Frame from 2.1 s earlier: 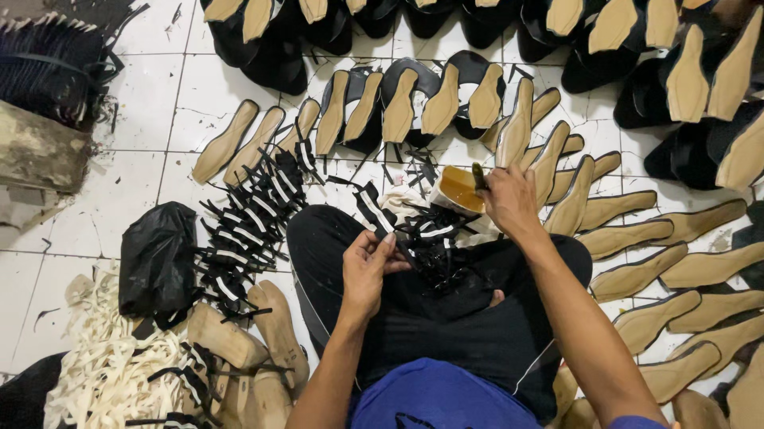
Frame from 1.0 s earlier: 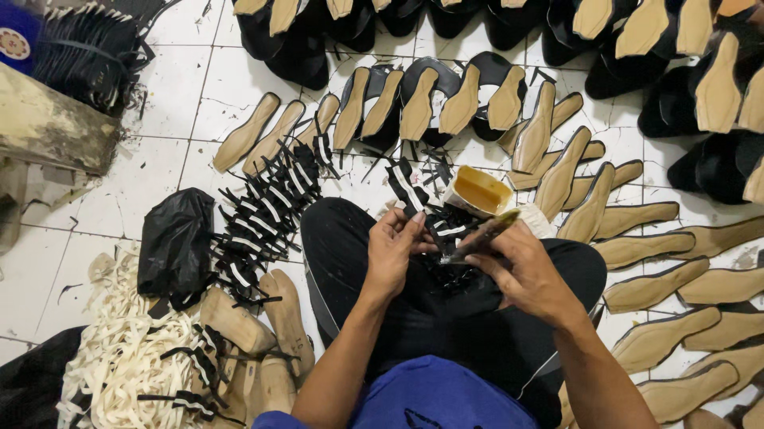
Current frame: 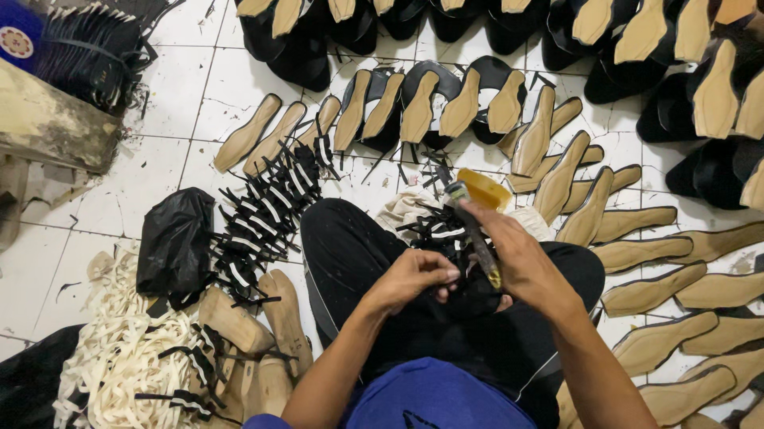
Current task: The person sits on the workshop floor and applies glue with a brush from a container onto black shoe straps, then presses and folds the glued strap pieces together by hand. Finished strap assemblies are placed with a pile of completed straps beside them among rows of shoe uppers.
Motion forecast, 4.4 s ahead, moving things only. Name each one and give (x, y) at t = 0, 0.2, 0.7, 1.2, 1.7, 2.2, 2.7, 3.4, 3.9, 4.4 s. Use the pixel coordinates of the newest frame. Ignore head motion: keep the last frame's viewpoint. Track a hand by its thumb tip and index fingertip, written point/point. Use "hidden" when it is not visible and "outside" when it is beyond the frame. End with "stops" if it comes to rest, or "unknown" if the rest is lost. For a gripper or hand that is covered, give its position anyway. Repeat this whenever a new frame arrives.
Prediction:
glue brush with yellow-tipped handle: (474, 234) (489, 234) (466, 214) (449, 213) (473, 319) (491, 310) (467, 258) (481, 197) (428, 116) (361, 87)
black shoe strap with white stripe: (458, 245) (429, 218) (431, 208) (403, 211) (409, 256) (417, 246) (362, 210) (230, 174) hidden hidden
black shoe strap with white stripe: hidden hidden hidden hidden hidden hidden hidden hidden (356, 120) (312, 99)
left hand: (453, 272)/(457, 275) (420, 241)/(427, 235) (415, 215)/(427, 215) (400, 209)/(407, 211) (416, 256)/(417, 261) (421, 242)/(423, 247) (361, 203)/(363, 203) (235, 162)/(230, 160) (349, 107)/(351, 100) (310, 112)/(311, 95)
right hand: (484, 264)/(465, 196) (462, 230)/(483, 190) (435, 230)/(466, 176) (416, 234)/(447, 181) (458, 311)/(453, 289) (482, 306)/(468, 282) (451, 265)/(449, 247) (457, 197)/(460, 185) (408, 112)/(414, 102) (340, 88)/(361, 70)

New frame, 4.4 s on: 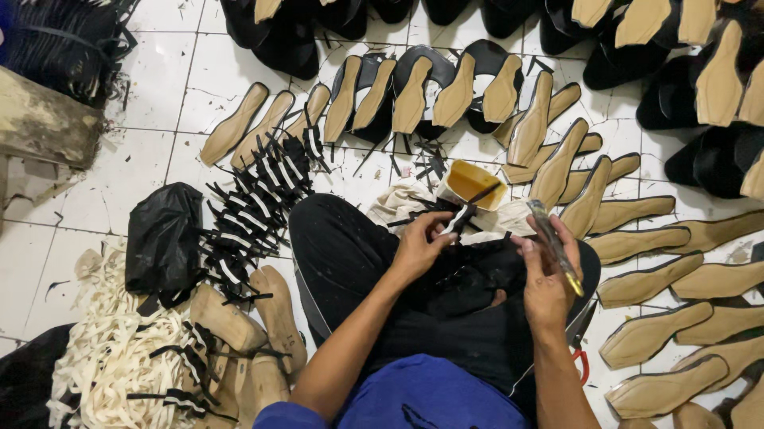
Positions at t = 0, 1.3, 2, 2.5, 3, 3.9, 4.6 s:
glue brush with yellow-tipped handle: (555, 245) (523, 199) (565, 238) (577, 317) (525, 325) (522, 335) (573, 346)
black shoe strap with white stripe: (455, 222) (431, 236) (467, 256) (477, 264) (466, 258) (503, 344) (501, 320)
left hand: (454, 238)/(451, 215) (435, 258)/(438, 264) (476, 275)/(475, 278) (486, 281)/(482, 282) (477, 279)/(473, 277) (503, 362)/(489, 351) (483, 307)/(498, 309)
right hand: (526, 243)/(550, 220) (515, 207)/(517, 201) (559, 253)/(569, 247) (564, 330)/(558, 318) (528, 345)/(524, 330) (537, 364)/(506, 299) (535, 345)/(571, 309)

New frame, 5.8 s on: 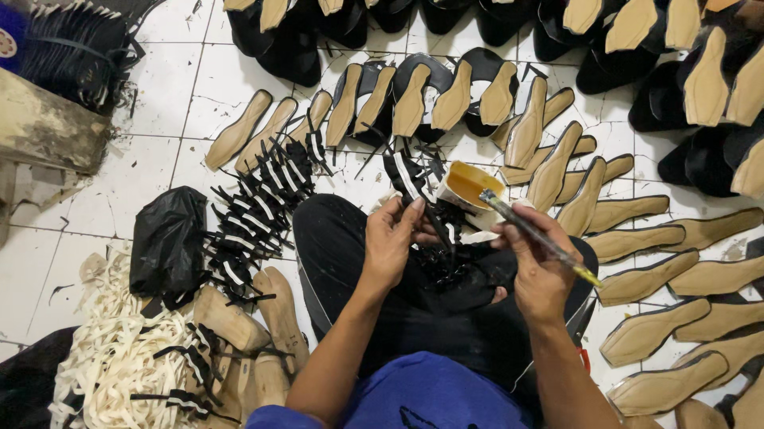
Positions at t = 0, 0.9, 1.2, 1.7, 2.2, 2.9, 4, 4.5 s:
glue brush with yellow-tipped handle: (538, 236) (479, 282) (484, 293) (525, 306) (571, 290) (554, 340) (558, 374) (552, 387)
black shoe strap with white stripe: (406, 179) (410, 198) (401, 198) (415, 216) (498, 303) (485, 351) (454, 384) (445, 396)
left hand: (417, 201)/(427, 211) (421, 223)/(425, 235) (411, 219)/(423, 229) (427, 242)/(437, 249) (501, 327)/(503, 322) (477, 318)/(481, 306) (460, 348)/(467, 333) (454, 362)/(454, 338)
right hand: (508, 227)/(516, 206) (480, 278)/(466, 258) (479, 296)/(472, 280) (508, 313)/(506, 296) (521, 309)/(565, 255) (502, 356)/(555, 303) (517, 382)/(556, 334) (514, 391)/(548, 344)

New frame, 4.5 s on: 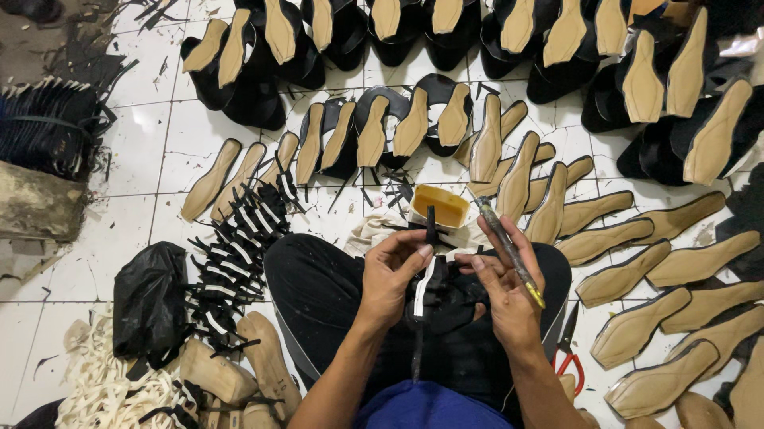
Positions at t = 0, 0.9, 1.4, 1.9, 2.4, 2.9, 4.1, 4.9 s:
glue brush with yellow-tipped handle: (510, 251) (505, 260) (514, 264) (524, 245) (544, 277) (551, 292) (540, 297) (519, 290)
black shoe strap with white stripe: (425, 284) (414, 293) (403, 287) (226, 263) hidden hidden hidden hidden
left hand: (428, 251)/(427, 235) (418, 256)/(420, 237) (412, 254)/(419, 233) (207, 243)/(203, 235) (250, 258)/(239, 244) (420, 244)/(416, 232) (441, 317)/(443, 328) (430, 309)/(434, 321)
right hand: (479, 261)/(502, 219) (474, 266)/(491, 227) (488, 254)/(491, 232) (499, 237)/(502, 218) (519, 268)/(521, 249) (527, 282)/(529, 265) (494, 319)/(546, 264) (485, 328)/(525, 263)

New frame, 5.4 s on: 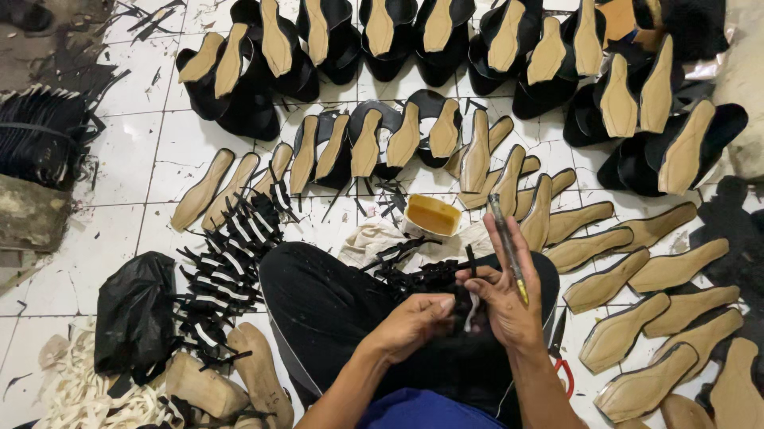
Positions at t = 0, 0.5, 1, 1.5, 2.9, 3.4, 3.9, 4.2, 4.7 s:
glue brush with yellow-tipped handle: (509, 248) (503, 240) (504, 248) (499, 247) (501, 208) (478, 208) (434, 217) (447, 214) (439, 245)
black shoe strap with white stripe: (470, 305) (443, 265) (446, 259) (443, 255) (443, 251) (397, 254) (351, 255) (347, 242) (361, 229)
left hand: (450, 304)/(472, 307) (442, 285)/(440, 269) (439, 274)/(439, 255) (445, 274)/(432, 264) (442, 280)/(445, 278) (402, 273)/(410, 278) (365, 272)/(371, 277) (360, 256)/(368, 260) (374, 242)/(377, 248)
right hand: (472, 283)/(508, 220) (464, 270)/(510, 215) (464, 263)/(517, 217) (457, 275)/(513, 219) (453, 231)/(513, 179) (458, 207)/(463, 187) (428, 223)/(430, 213) (448, 228)/(451, 219) (433, 257)/(431, 247)

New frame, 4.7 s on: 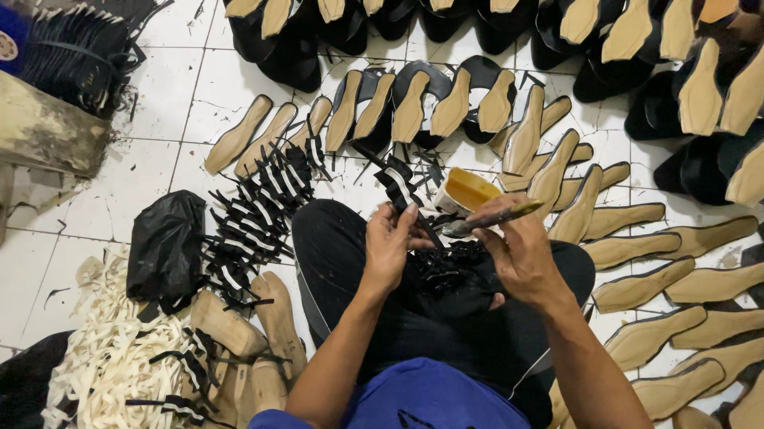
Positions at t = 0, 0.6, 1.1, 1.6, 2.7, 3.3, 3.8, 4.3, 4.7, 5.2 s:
glue brush with yellow-tipped handle: (489, 218) (457, 244) (493, 190) (437, 239) (512, 249) (494, 271) (482, 276) (499, 252) (528, 246) (554, 255)
black shoe strap with white stripe: (400, 191) (388, 192) (450, 234) (430, 265) (417, 201) (412, 182) (397, 180) (297, 173) (254, 206) (277, 181)
left hand: (413, 206)/(415, 213) (402, 205)/(409, 210) (457, 263)/(457, 252) (436, 279)/(425, 282) (426, 226)/(435, 229) (424, 208)/(430, 217) (412, 204)/(416, 213) (309, 199)/(316, 198) (259, 204)/(267, 201) (285, 173)/(279, 166)
right hand: (480, 231)/(480, 219) (454, 260)/(451, 246) (456, 225)/(479, 167) (457, 263)/(423, 211) (485, 245)/(500, 219) (478, 260)/(473, 238) (468, 272)/(461, 248) (475, 255)/(477, 241) (500, 246)/(504, 234) (525, 251)/(530, 240)

